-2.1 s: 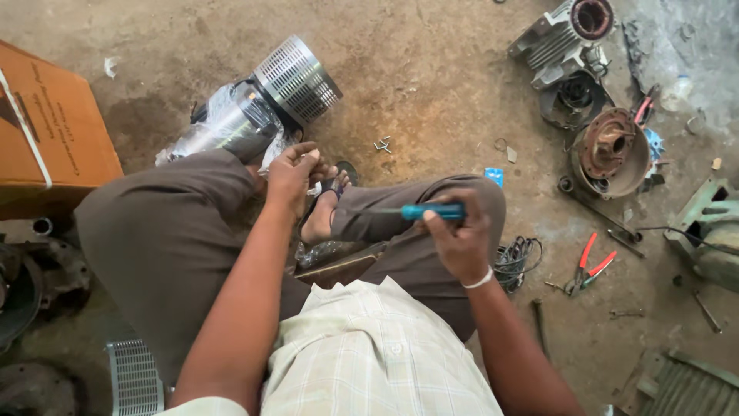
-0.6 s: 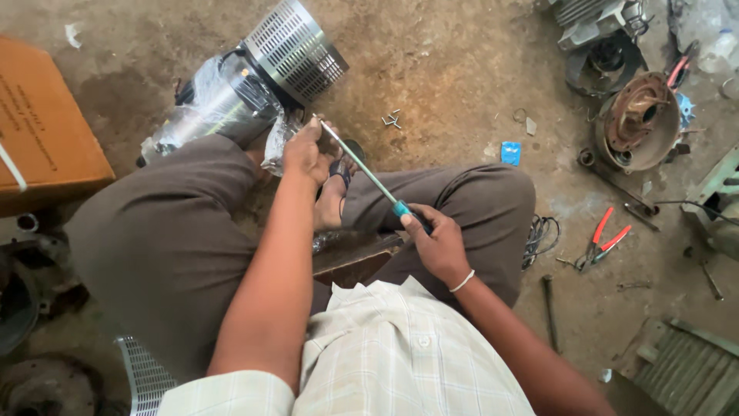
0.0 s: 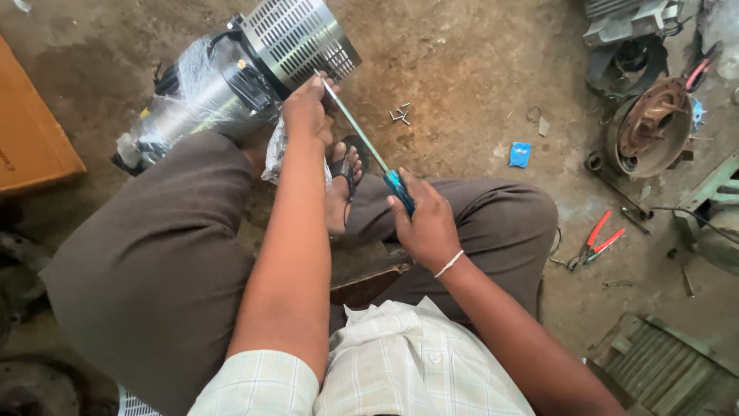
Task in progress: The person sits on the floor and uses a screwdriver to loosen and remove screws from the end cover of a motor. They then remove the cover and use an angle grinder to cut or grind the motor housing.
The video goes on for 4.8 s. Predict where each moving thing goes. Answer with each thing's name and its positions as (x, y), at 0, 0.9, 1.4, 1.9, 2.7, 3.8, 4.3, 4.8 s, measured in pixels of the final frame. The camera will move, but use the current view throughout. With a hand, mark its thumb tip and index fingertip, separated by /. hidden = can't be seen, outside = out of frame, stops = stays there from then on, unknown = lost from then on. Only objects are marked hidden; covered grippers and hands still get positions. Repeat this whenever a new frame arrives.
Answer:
teal-handled screwdriver: (375, 156) (350, 125) (344, 116) (341, 107) (343, 114) (357, 119) (348, 118) (347, 116)
small steel screw: (318, 73) (317, 63) (314, 63) (279, 59) hidden hidden hidden hidden
left hand: (319, 63)/(326, 58) (314, 52)/(324, 47) (314, 47)/(324, 45) (307, 64)/(336, 52) (321, 61)/(349, 53) (319, 59)/(343, 46) (321, 59)/(343, 47) (307, 47)/(335, 47)
right hand: (392, 200)/(401, 171) (379, 181)/(367, 136) (371, 161)/(360, 121) (369, 150)/(367, 115) (377, 162)/(358, 114) (369, 137)/(373, 130) (360, 136)/(369, 101) (368, 162)/(362, 115)

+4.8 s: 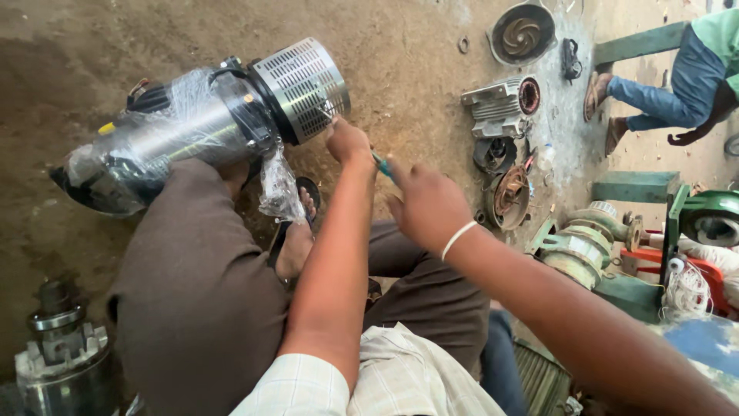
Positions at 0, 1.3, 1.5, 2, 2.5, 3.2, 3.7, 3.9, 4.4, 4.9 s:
left hand: (324, 102)/(340, 106) (334, 113)/(355, 118) (336, 111)/(352, 108) (331, 105)/(337, 104) (330, 101)/(336, 100) (340, 107)/(351, 109) (338, 102)/(337, 104) (343, 108)/(349, 107) (344, 110)/(353, 111) (342, 106)/(346, 103)
right hand: (390, 196)/(395, 160) (399, 178)/(388, 145) (389, 155)/(387, 157) (389, 163)/(396, 135) (402, 179)/(391, 148) (394, 148)/(393, 147) (394, 176)/(398, 139) (385, 152)/(391, 136) (394, 152)/(393, 154) (390, 154)/(387, 153)

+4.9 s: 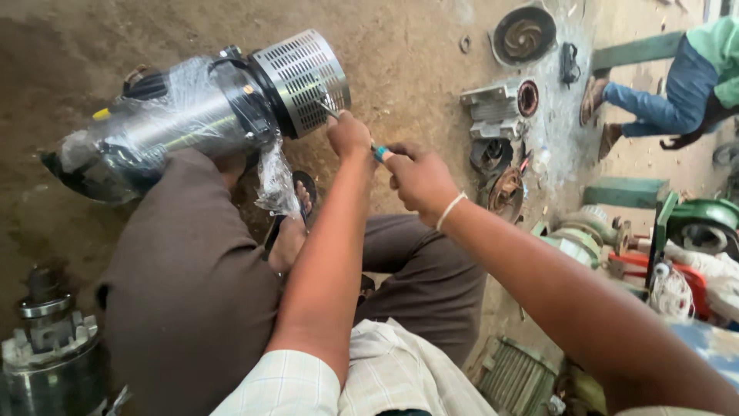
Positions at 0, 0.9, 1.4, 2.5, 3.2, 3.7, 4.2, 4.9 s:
left hand: (339, 104)/(343, 100) (343, 108)/(354, 108) (342, 105)/(359, 111) (348, 109)/(341, 98) (345, 108)/(352, 103) (348, 106)/(349, 96) (348, 105)/(351, 102) (355, 107)/(348, 99)
right hand: (385, 156)/(383, 154) (389, 157)/(382, 152) (396, 157)/(398, 142) (403, 169)/(397, 146) (386, 161)/(392, 141) (393, 165)/(394, 154) (388, 167)/(395, 145) (403, 182)/(395, 148)

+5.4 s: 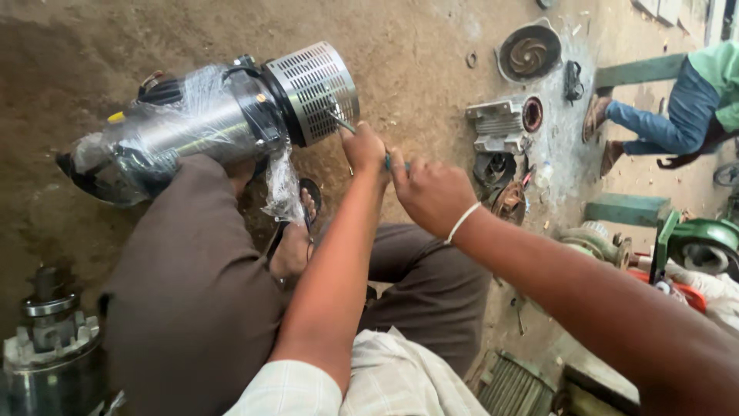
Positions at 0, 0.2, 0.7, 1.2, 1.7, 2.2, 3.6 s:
teal-handled screwdriver: (387, 159) (392, 156) (392, 160) (386, 155) (361, 159) (409, 187) (442, 184)
left hand: (361, 120)/(346, 107) (365, 119)/(351, 108) (360, 114)/(342, 104) (363, 120)/(344, 107) (287, 70)/(266, 43) (272, 238)/(257, 193) (107, 337)/(89, 319)
right hand: (408, 187)/(399, 156) (393, 163)/(402, 146) (395, 164)/(391, 161) (390, 164)/(395, 156) (395, 183)/(384, 171) (411, 224)/(410, 222) (452, 204)/(436, 203)

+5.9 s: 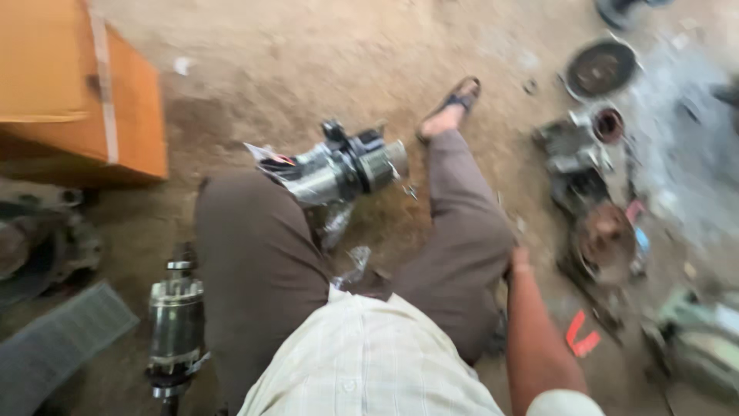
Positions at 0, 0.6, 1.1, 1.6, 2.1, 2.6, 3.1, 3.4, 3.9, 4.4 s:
curved slotted metal sheet: (63, 343) (224, 364) (590, 144) (532, 41) (433, 141) (418, 167) (414, 172) (408, 172) (404, 169) (396, 159)
right hand: (510, 231)/(499, 242) (392, 119)/(376, 127) (487, 204)/(453, 206) (559, 154)/(535, 153) (466, 152)/(465, 161) (460, 189)/(460, 201) (457, 204)/(465, 217) (450, 206)/(448, 214) (436, 214)/(444, 217) (406, 166)/(427, 162)

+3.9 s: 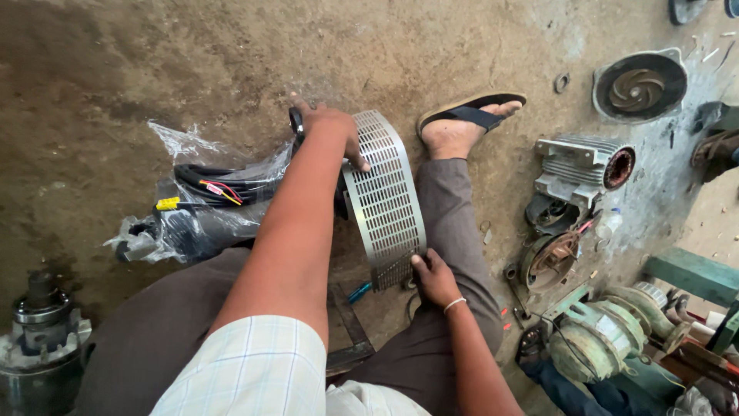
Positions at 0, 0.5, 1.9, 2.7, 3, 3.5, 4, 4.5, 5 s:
curved slotted metal sheet: (386, 196) (379, 190) (373, 174) (373, 171) (372, 171) stops
left hand: (368, 175)/(343, 133) (369, 179)/(343, 131) (355, 126)/(341, 127) (358, 177)/(338, 137) (353, 177)/(340, 132) (354, 174)/(338, 125) (356, 175)/(340, 117) stops
right hand: (409, 257)/(416, 256) (390, 199)/(415, 189) (381, 200)/(399, 201) (378, 197)/(395, 196) (374, 198)/(392, 197) (381, 187)/(394, 190) (384, 183)/(401, 176) (383, 185)/(402, 177) (383, 186)/(395, 178)

